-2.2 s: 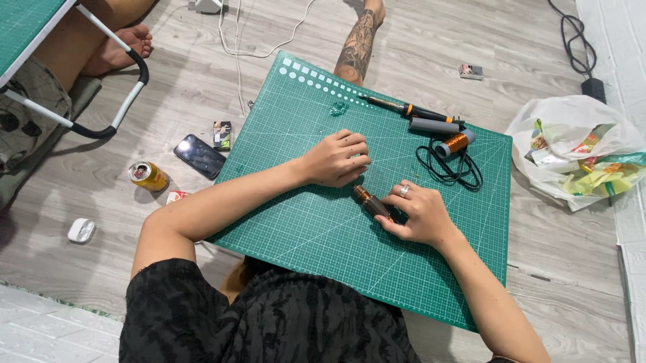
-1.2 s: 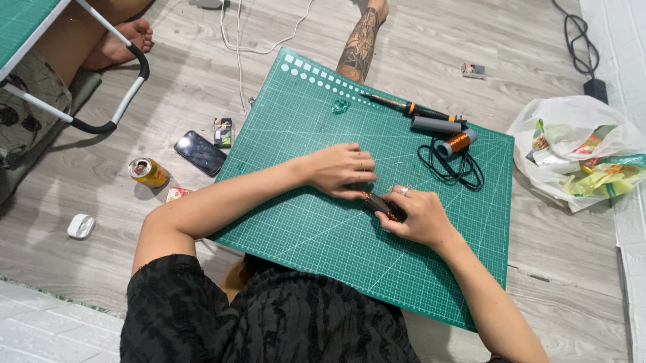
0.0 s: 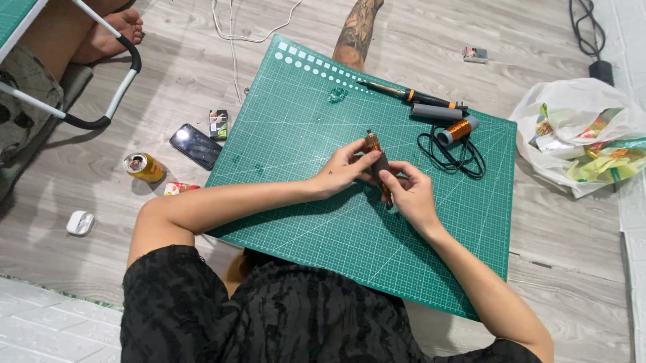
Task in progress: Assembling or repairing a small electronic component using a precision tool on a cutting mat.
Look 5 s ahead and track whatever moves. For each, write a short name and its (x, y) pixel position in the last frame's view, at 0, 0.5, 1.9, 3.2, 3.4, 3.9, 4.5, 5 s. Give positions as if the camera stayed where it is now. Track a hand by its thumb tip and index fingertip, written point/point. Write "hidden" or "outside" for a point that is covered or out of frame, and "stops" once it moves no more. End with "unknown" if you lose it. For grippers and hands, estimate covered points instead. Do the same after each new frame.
copper-wound motor armature: (378, 164) (370, 178) stops
left hand: (378, 152)/(382, 148) (378, 157)/(387, 161) (379, 165)/(388, 173) (380, 163)/(386, 173) (380, 164)/(386, 174) (380, 164)/(387, 173) (378, 161)/(387, 171) (377, 159)/(387, 166)
right hand: (383, 172)/(381, 164) (401, 174)/(398, 162) (396, 172)/(390, 168) (395, 171)/(389, 167) (396, 172)/(389, 168) (396, 171)/(388, 167) (403, 168)/(390, 164) (401, 171)/(391, 166)

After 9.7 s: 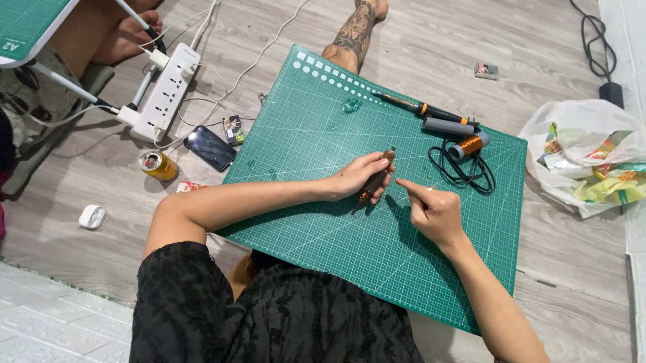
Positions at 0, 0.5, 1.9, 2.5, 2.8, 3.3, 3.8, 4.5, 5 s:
copper-wound motor armature: (374, 180) (375, 180) (376, 180) (376, 180) (375, 181) (376, 180) (375, 180) (375, 178) (383, 209)
left hand: (384, 160)/(392, 169) (384, 159)/(392, 169) (385, 159)/(392, 170) (385, 159)/(393, 169) (385, 160)/(393, 170) (386, 157)/(392, 168) (385, 158)/(391, 169) (385, 157)/(391, 169) (398, 218)/(417, 193)
right hand: (416, 187)/(397, 180) (413, 189)/(394, 180) (414, 188)/(396, 182) (413, 189)/(396, 182) (412, 190)/(395, 183) (410, 191)/(393, 181) (412, 189)/(394, 182) (411, 187)/(395, 178) (417, 181)/(407, 168)

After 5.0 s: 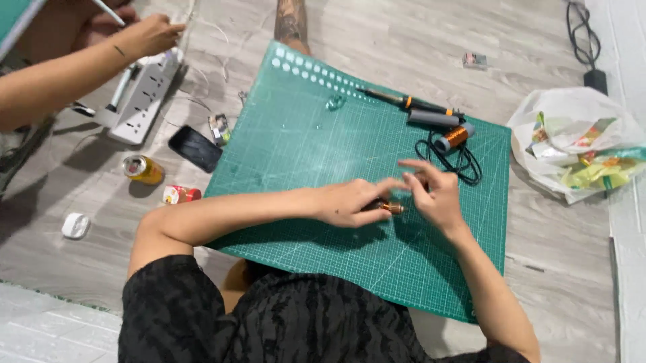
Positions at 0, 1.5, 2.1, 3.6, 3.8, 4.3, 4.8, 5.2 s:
copper-wound motor armature: (373, 205) (368, 156) (366, 206) (366, 170) stops
green A2 cutting mat: (358, 184) (358, 184) (358, 184) (360, 184) (358, 182) (374, 166) (368, 168) (363, 183)
left hand: (389, 215)/(408, 189) (372, 155)/(375, 153) (368, 216)/(374, 208) (245, 128)/(246, 106) (242, 125)/(243, 101) (252, 107)/(252, 83) (247, 110)/(245, 85) (256, 127)/(256, 101)
right hand: (407, 176)/(397, 163) (388, 191)/(382, 195) (388, 179)/(389, 178) (499, 229)/(498, 215) (502, 228)/(499, 213) (513, 224)/(515, 205) (502, 226)/(508, 206) (478, 248)/(487, 231)

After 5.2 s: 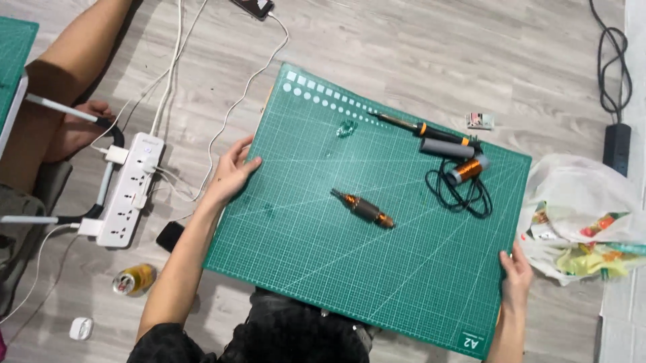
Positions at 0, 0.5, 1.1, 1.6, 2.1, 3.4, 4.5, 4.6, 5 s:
green A2 cutting mat: (370, 205) (371, 227) (366, 290) (371, 293) (374, 297) (368, 286) (386, 226) (393, 227) (404, 237)
smartphone with lit screen: (252, 6) (252, 6) (180, 40) (152, 29) (160, 28) (326, 48) stops
left hand: (258, 164)/(255, 138) (249, 170)/(253, 155) (221, 59)/(164, 49) (186, 34)/(126, 43) (197, 12)/(163, 44) (218, 225)/(230, 221) (276, 192)/(272, 191) (282, 189)/(278, 188) (291, 195)/(285, 200)
right hand: (502, 257)/(510, 237) (500, 289)/(508, 270) (511, 330)/(515, 309) (519, 337)/(524, 313) (520, 345)/(523, 321) (531, 357)/(527, 341) (494, 249)/(497, 253) (498, 250)/(504, 253) (511, 253)/(516, 260)

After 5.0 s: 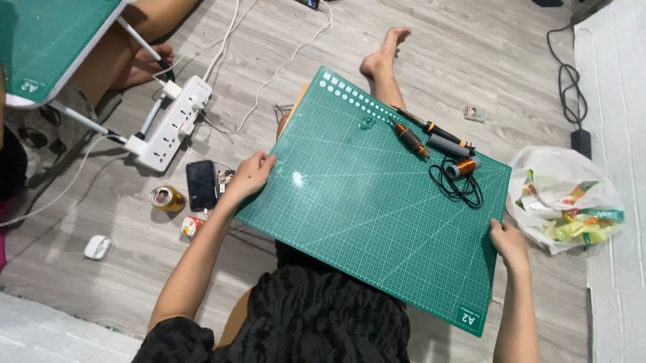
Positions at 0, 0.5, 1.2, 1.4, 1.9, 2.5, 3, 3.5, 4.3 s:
copper-wound motor armature: (410, 140) (410, 140) (373, 101) (384, 95) (387, 137) (371, 152) (371, 151) (376, 157) (371, 145)
green A2 cutting mat: (382, 194) (364, 198) (371, 189) stops
left hand: (274, 158)/(270, 165) (241, 184)/(233, 192) (353, 112)/(372, 85) (384, 100)/(395, 89) (397, 140)/(412, 125) (379, 159)/(388, 145) (377, 158)/(383, 143) (382, 164)/(389, 151) (381, 143)/(382, 126)
right hand: (491, 220)/(496, 229) (482, 206)/(488, 218) (461, 125)/(472, 115) (431, 144)/(433, 133) (404, 167)/(410, 131) (392, 176)/(392, 173) (399, 173)/(385, 156) (394, 180)/(378, 179) (405, 164)/(391, 163)

